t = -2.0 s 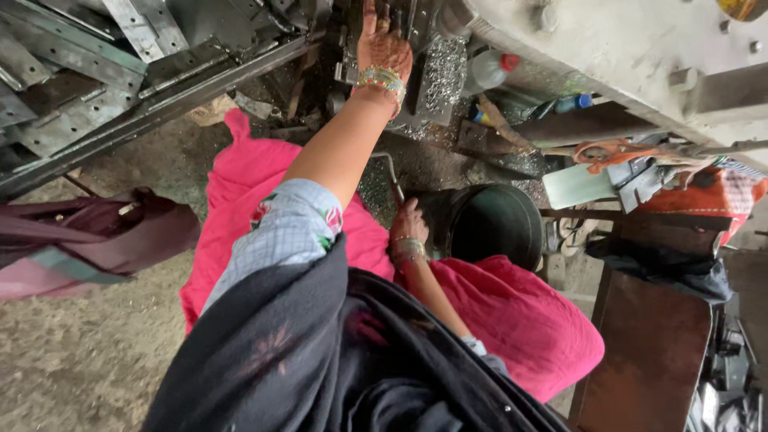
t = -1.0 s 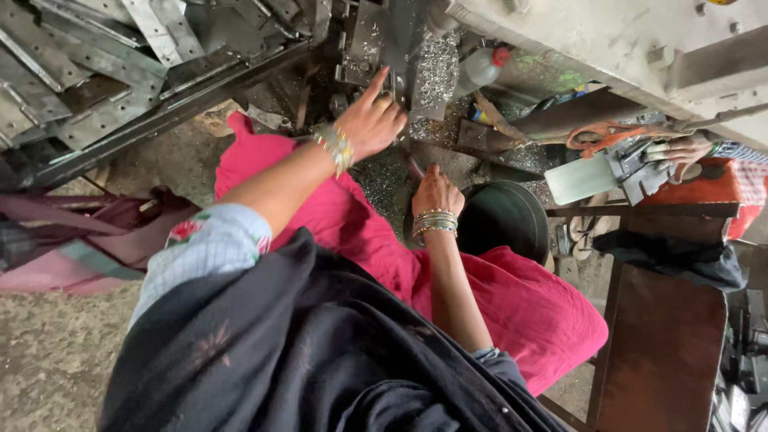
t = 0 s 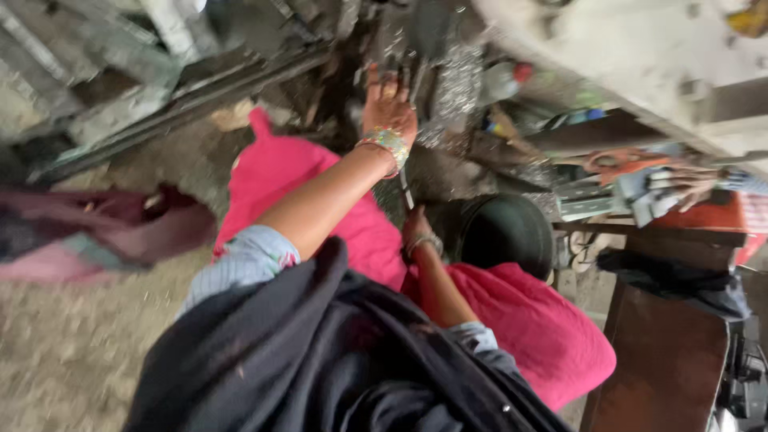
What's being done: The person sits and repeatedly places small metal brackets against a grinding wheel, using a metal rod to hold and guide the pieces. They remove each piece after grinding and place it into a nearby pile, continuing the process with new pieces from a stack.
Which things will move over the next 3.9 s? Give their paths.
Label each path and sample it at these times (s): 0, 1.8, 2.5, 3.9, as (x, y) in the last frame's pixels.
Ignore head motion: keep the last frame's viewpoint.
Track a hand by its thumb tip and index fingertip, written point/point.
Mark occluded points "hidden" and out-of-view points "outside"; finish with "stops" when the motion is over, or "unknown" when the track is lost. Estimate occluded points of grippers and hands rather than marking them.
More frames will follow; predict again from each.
bent metal lever handle: (406, 192) (407, 172) (414, 183) (415, 165)
steel hinge bracket: hidden hidden (411, 57) (404, 90)
left hand: (402, 105)/(395, 89) (220, 42)/(219, 42) (412, 100)/(402, 89) (290, 32)/(303, 7)
right hand: (409, 205)/(415, 202) (415, 209)/(424, 209) (417, 201)/(426, 199) (423, 192)/(435, 189)

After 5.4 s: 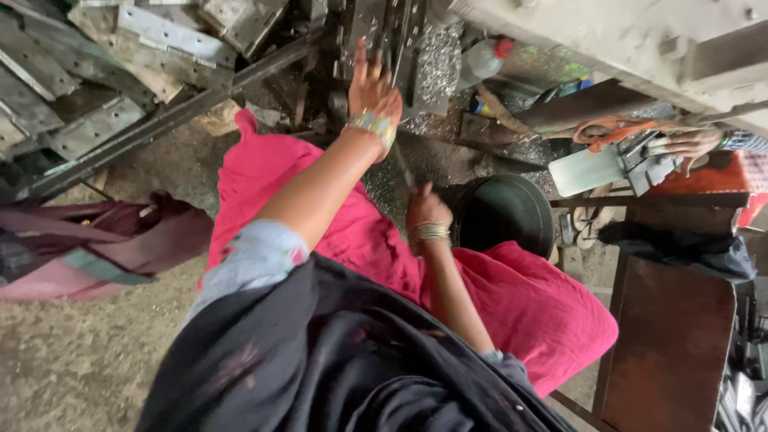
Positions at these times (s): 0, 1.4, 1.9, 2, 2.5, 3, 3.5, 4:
bent metal lever handle: (406, 172) (410, 169) (401, 165) (402, 157) (421, 174) (413, 165) (411, 180) (396, 173)
steel hinge bracket: (394, 48) (396, 22) (375, 10) (387, 56) (437, 49) (390, 68) (392, 64) (383, 73)
left hand: (355, 78)/(350, 53) (396, 56)/(387, 56) (383, 65)/(375, 38) (379, 120)/(369, 96) (449, 82)/(437, 67) (397, 107)/(383, 113) (399, 113)/(388, 114) (382, 109)/(383, 99)
right hand: (417, 198)/(426, 191) (421, 201)/(434, 193) (414, 199)/(425, 192) (425, 184)/(429, 179) (424, 183)/(434, 179) (432, 183)/(435, 183) (415, 195)/(427, 190) (415, 207)/(424, 195)

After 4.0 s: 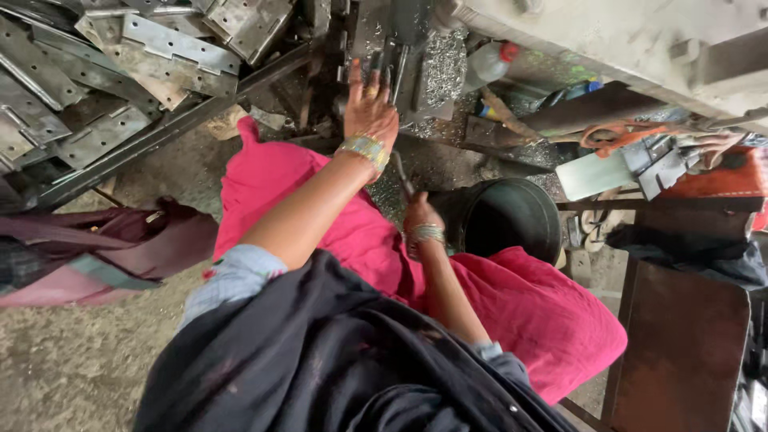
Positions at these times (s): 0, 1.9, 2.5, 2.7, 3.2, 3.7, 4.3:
steel hinge bracket: hidden hidden (400, 61) (397, 60) (400, 46) (396, 30) (392, 16)
right hand: (419, 206)/(429, 194) (431, 197)/(434, 194) (432, 185)/(435, 183) (421, 195)/(426, 191) (418, 203)/(425, 195) stops

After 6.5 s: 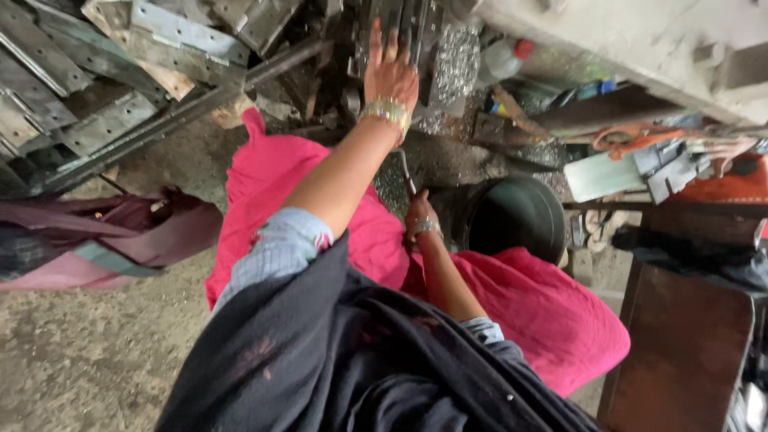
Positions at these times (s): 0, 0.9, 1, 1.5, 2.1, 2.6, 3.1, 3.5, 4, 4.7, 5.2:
bent metal lever handle: (406, 172) (402, 155) (404, 155) (407, 157) (413, 158) (409, 167) (411, 164) (408, 162) (412, 159) (419, 173) (410, 169)
steel hinge bracket: hidden hidden hidden (335, 39) (390, 47) (388, 36) (398, 31) (396, 21) (401, 64) (418, 74) (396, 61)
left hand: (408, 69)/(402, 64) outside outside (314, 58)/(327, 41) (395, 92)/(391, 84) (392, 88)/(384, 78) (403, 69)/(397, 55) (398, 44)/(391, 47) (392, 100)/(394, 76) (423, 103)/(419, 102) (400, 93)/(394, 80)
right hand: (412, 207)/(421, 195) (417, 197)/(423, 191) (421, 193)/(425, 188) (423, 191)/(426, 188) (430, 180)/(434, 175) (419, 200)/(422, 196) (420, 202)/(423, 197) (422, 206)/(426, 200) (429, 193)/(434, 184) (425, 185)/(428, 183) (420, 193)/(426, 191)

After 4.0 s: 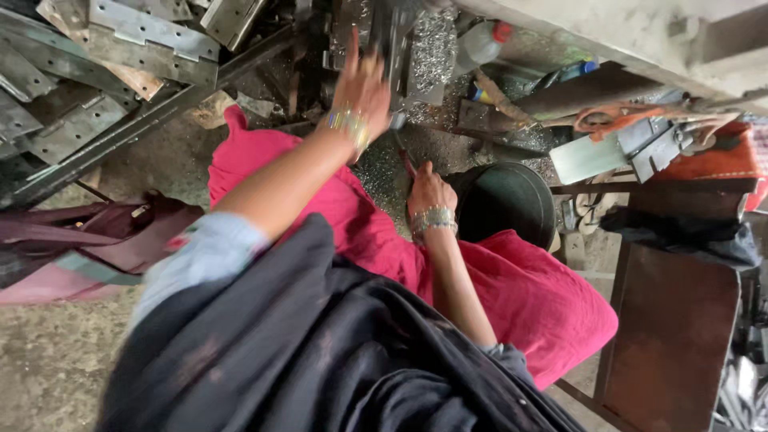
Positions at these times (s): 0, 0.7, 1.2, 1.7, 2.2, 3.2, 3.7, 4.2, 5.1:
bent metal lever handle: (403, 154) (411, 167) (402, 164) (394, 167) (398, 165) (394, 163) (395, 155) stops
steel hinge bracket: (386, 58) (404, 67) (381, 55) (379, 56) (389, 33) (363, 8) hidden hidden hidden
left hand: (379, 95)/(380, 70) (411, 96)/(407, 95) (387, 87)/(380, 74) (387, 97)/(379, 89) (392, 71)/(384, 68) (375, 50)/(371, 29) outside outside (382, 98)/(375, 102)
right hand: (422, 187)/(426, 178) (418, 179)/(421, 177) (413, 188)/(419, 185) (406, 193)/(418, 178) (408, 192)/(416, 180) (407, 202)/(411, 190) (409, 189)/(414, 182) (417, 188)/(420, 179) (418, 182)/(424, 177)

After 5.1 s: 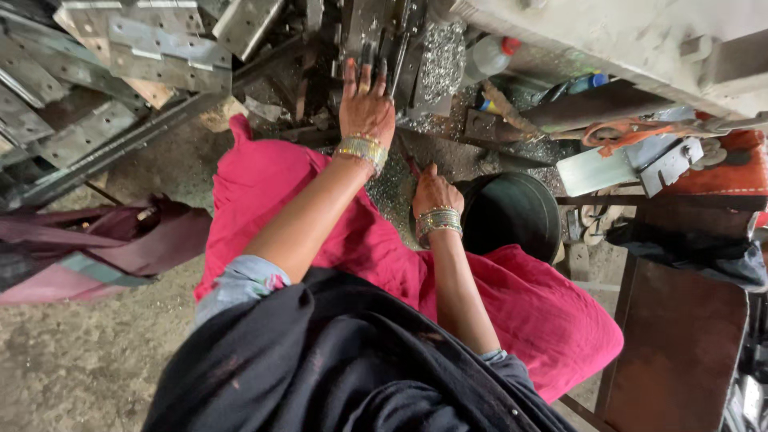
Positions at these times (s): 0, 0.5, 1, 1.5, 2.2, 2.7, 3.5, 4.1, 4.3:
bent metal lever handle: (409, 160) (414, 164) (406, 158) (404, 167) (395, 164) (424, 151) (416, 161) (414, 167) (405, 175)
steel hinge bracket: (386, 58) (395, 42) (396, 20) (401, 7) outside (416, 55) (403, 55) (399, 43) (402, 58)
left hand: (394, 102)/(387, 105) (397, 92)/(385, 91) (402, 67)/(396, 59) (407, 30)/(399, 12) (394, 23)/outside (417, 93)/(419, 79) (400, 97)/(394, 87) (398, 91)/(390, 88) (404, 94)/(398, 79)
right hand: (426, 187)/(432, 182) (427, 201)/(435, 186) (422, 201)/(429, 183) (418, 202)/(423, 191) (406, 204)/(415, 186) (435, 181)/(444, 169) (428, 184)/(434, 179) (428, 199)/(436, 185) (412, 204)/(419, 192)

